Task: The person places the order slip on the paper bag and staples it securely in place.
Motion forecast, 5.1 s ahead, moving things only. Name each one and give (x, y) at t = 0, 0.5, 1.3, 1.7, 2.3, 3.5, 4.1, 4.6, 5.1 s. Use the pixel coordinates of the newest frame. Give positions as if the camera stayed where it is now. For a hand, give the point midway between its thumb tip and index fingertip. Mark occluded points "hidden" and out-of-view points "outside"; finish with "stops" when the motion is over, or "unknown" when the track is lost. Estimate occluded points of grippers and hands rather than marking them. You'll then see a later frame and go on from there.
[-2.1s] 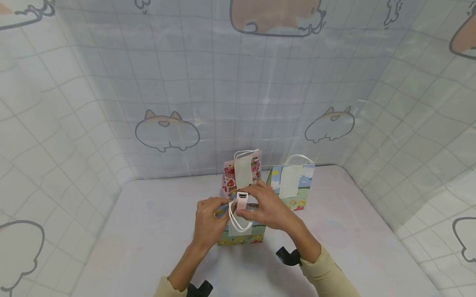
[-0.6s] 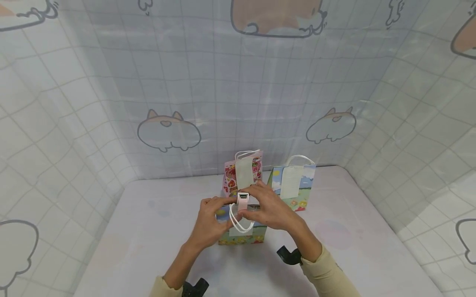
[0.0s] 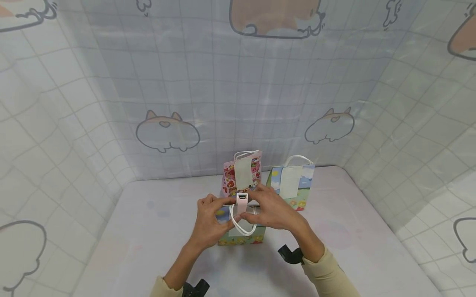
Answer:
right hand: (232, 208) (233, 212) (233, 208) (232, 208) (232, 209) (232, 215) (230, 218) (229, 213) (230, 207)

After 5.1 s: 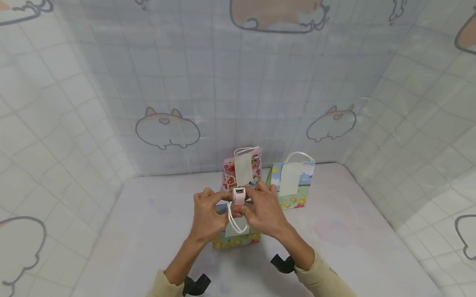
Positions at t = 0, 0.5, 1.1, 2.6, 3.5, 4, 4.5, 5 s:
blue and green landscape paper bag with order slip: (237, 226) (236, 219) (237, 219) (219, 211) (202, 203) (198, 199) (193, 193) (190, 186)
small pink stapler: (239, 196) (238, 196) (247, 186) (277, 204) (278, 216) (271, 223) (266, 224) (267, 224)
left hand: (231, 206) (226, 206) (217, 207) (190, 203) (172, 197) (166, 193) (161, 187) (158, 180)
right hand: (230, 205) (227, 203) (235, 191) (267, 208) (270, 222) (263, 224) (257, 228) (259, 225)

